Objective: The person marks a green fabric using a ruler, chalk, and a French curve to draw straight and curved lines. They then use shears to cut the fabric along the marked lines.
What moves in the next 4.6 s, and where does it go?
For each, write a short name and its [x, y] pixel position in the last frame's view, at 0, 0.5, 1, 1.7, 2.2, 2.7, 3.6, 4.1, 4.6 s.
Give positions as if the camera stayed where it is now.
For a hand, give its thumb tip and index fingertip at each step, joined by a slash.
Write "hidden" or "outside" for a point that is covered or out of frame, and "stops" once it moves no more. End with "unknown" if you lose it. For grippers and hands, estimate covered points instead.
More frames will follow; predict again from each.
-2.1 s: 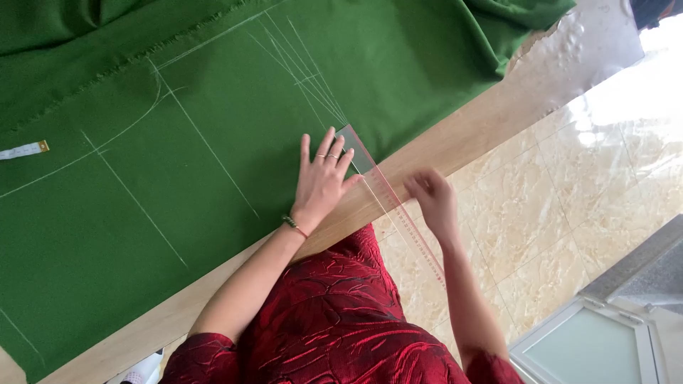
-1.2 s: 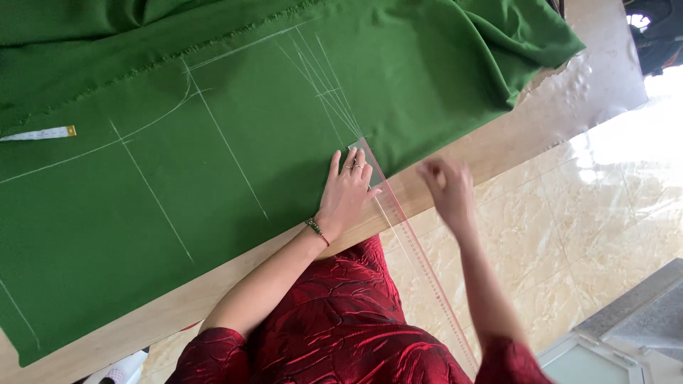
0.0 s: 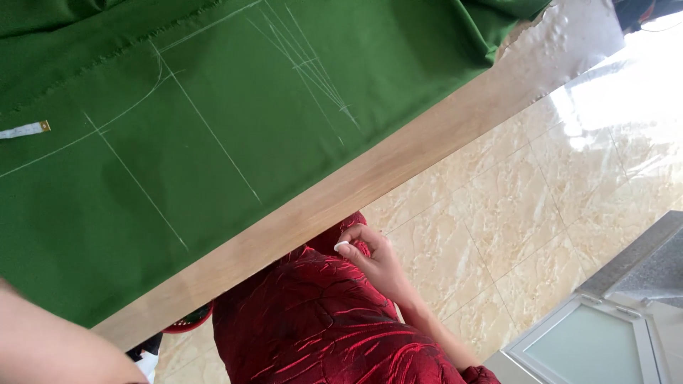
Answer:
long clear ruler with red edge: hidden [196, 232] [199, 238] [192, 237] [195, 234] [201, 240] [298, 238] [299, 235] [293, 237]
round white tailor's chalk: [341, 246] [338, 236] [344, 196] [324, 165] [322, 166] [341, 200] [354, 103] [349, 113] [341, 196]
right hand: [339, 248]/[339, 244] [335, 235]/[337, 235] [339, 200]/[340, 198] [326, 167]/[330, 166] [325, 170]/[327, 171] [344, 199]/[340, 182] [359, 106]/[355, 96] [352, 116]/[350, 111] [346, 195]/[333, 184]

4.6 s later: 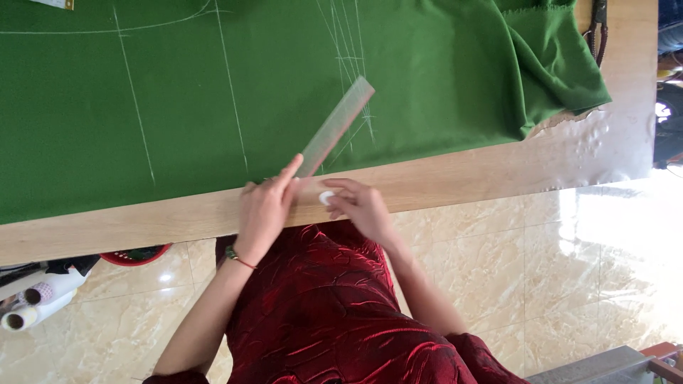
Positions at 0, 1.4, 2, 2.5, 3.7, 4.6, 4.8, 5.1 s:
long clear ruler with red edge: [264, 218] [201, 185] [201, 185] [201, 185] [203, 182] [194, 157] [196, 135] [196, 135]
round white tailor's chalk: [327, 198] [321, 176] [318, 172] [330, 149] [383, 154] [342, 175] [355, 142] [367, 123]
left hand: [293, 182]/[301, 157] [314, 198]/[321, 176] [314, 196]/[321, 175] [313, 195]/[320, 176] [264, 167]/[259, 146] [237, 148]/[237, 132] [294, 141]/[306, 132] [350, 134]/[369, 106]
right hand: [332, 199]/[324, 184] [326, 178]/[324, 177] [323, 170]/[322, 169] [333, 148]/[334, 147] [383, 156]/[387, 154] [340, 173]/[347, 168] [352, 141]/[361, 139] [368, 122]/[374, 120]

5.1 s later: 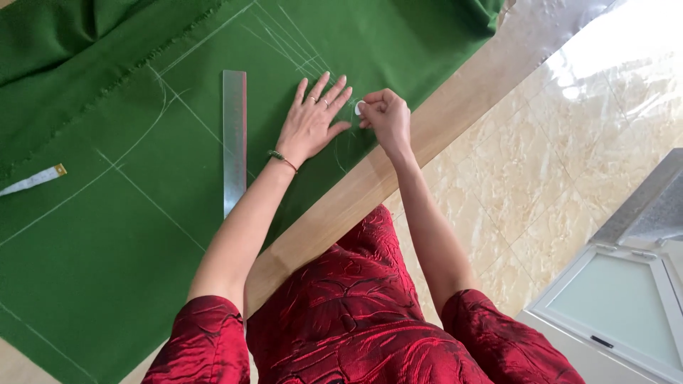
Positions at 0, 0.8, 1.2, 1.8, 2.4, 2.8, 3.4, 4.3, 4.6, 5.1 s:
round white tailor's chalk: [360, 108] [344, 113] [341, 132] [343, 133] [345, 151] [342, 164] [339, 147] [354, 135] [346, 147] [339, 137]
left hand: [351, 125]/[351, 92] [337, 111]/[348, 90] [339, 112]/[347, 87] [339, 111]/[346, 84] [339, 112]/[347, 85] [340, 112]/[346, 86] [339, 112]/[347, 85] [340, 156]/[333, 123] [340, 157]/[330, 122] [348, 163]/[328, 122]
right hand: [360, 106]/[364, 101] [346, 108]/[347, 110] [341, 126]/[344, 131] [341, 129]/[344, 132] [341, 149]/[345, 153] [343, 161]/[346, 165] [338, 145]/[341, 147] [359, 136]/[352, 129] [346, 150]/[344, 145] [341, 136]/[339, 134]

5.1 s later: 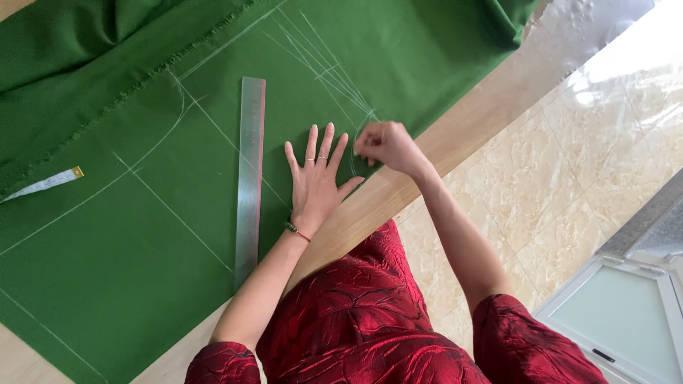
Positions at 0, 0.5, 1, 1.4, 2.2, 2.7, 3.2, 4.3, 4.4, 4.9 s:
long clear ruler with red edge: [248, 229] [248, 229] [248, 229] [248, 229] [248, 229] [248, 229] [248, 229] [236, 346] [213, 381] outside
round white tailor's chalk: [356, 150] [357, 145] [365, 126] [379, 116] [373, 207] [388, 180] [358, 172] [340, 234] [332, 231] [209, 326]
left hand: [364, 178]/[347, 135] [363, 177]/[352, 138] [364, 177]/[352, 139] [356, 163]/[351, 134] [348, 143]/[358, 119] [381, 214]/[382, 182] [354, 210]/[351, 189] [257, 267]/[243, 283] [239, 282]/[232, 295] outside
right hand: [359, 150]/[357, 148] [359, 148]/[356, 145] [370, 125]/[367, 122] [383, 120]/[385, 111] [371, 203]/[369, 203] [391, 177]/[388, 176] [358, 176]/[359, 167] [340, 236]/[338, 231] [333, 233]/[332, 228] [210, 327]/[210, 318]

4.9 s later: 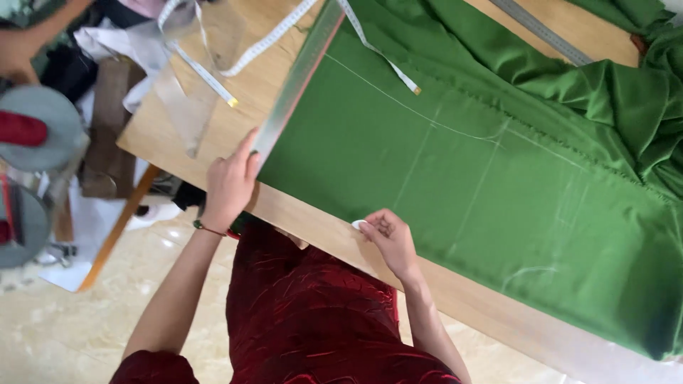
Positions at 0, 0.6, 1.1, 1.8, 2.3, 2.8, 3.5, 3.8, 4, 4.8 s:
long clear ruler with red edge: [259, 151] [260, 159] [259, 165] [259, 165] [258, 164] [260, 165] [258, 160] stops
round white tailor's chalk: [360, 225] [338, 109] [337, 51] [337, 47] [336, 44] [338, 44] [323, 68] [292, 114] [321, 71] [295, 111]
right hand: [362, 227]/[364, 222] [338, 112]/[344, 105] [336, 52]/[339, 46] [337, 46]/[339, 41] [337, 44]/[340, 41] [336, 41]/[339, 40] [322, 69]/[325, 68] [298, 107]/[298, 107] [322, 72]/[322, 70] [302, 111]/[299, 110]

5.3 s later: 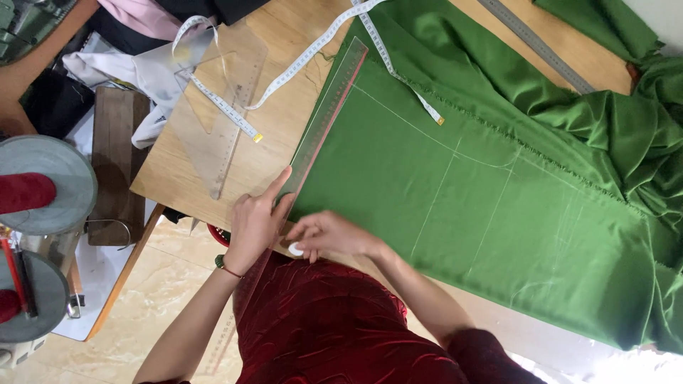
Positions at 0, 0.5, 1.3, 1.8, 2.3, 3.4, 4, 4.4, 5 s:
long clear ruler with red edge: [284, 199] [279, 200] [314, 183] [384, 280] stops
round white tailor's chalk: [296, 249] [332, 263] [381, 276] [441, 288] [439, 287] [491, 257] [581, 313] [584, 309] [632, 319]
white measuring tape: [328, 34] [328, 34] [328, 34] [328, 34] [328, 34] [391, 89] [344, 199] [313, 152] [395, 232]
left hand: [293, 198]/[287, 168] [271, 212]/[272, 207] [322, 210]/[316, 180] [407, 292]/[401, 284] [414, 265]/[412, 259] [472, 254]/[477, 239] [343, 193]/[334, 189] [263, 120]/[250, 127] [408, 239]/[392, 246]
right hand: [300, 241]/[292, 234] [332, 262]/[331, 259] [383, 276]/[382, 274] [439, 290]/[440, 291] [438, 289]/[440, 288] [495, 261]/[488, 256] [579, 311]/[572, 306] [587, 314]/[576, 301] [635, 320]/[619, 303]

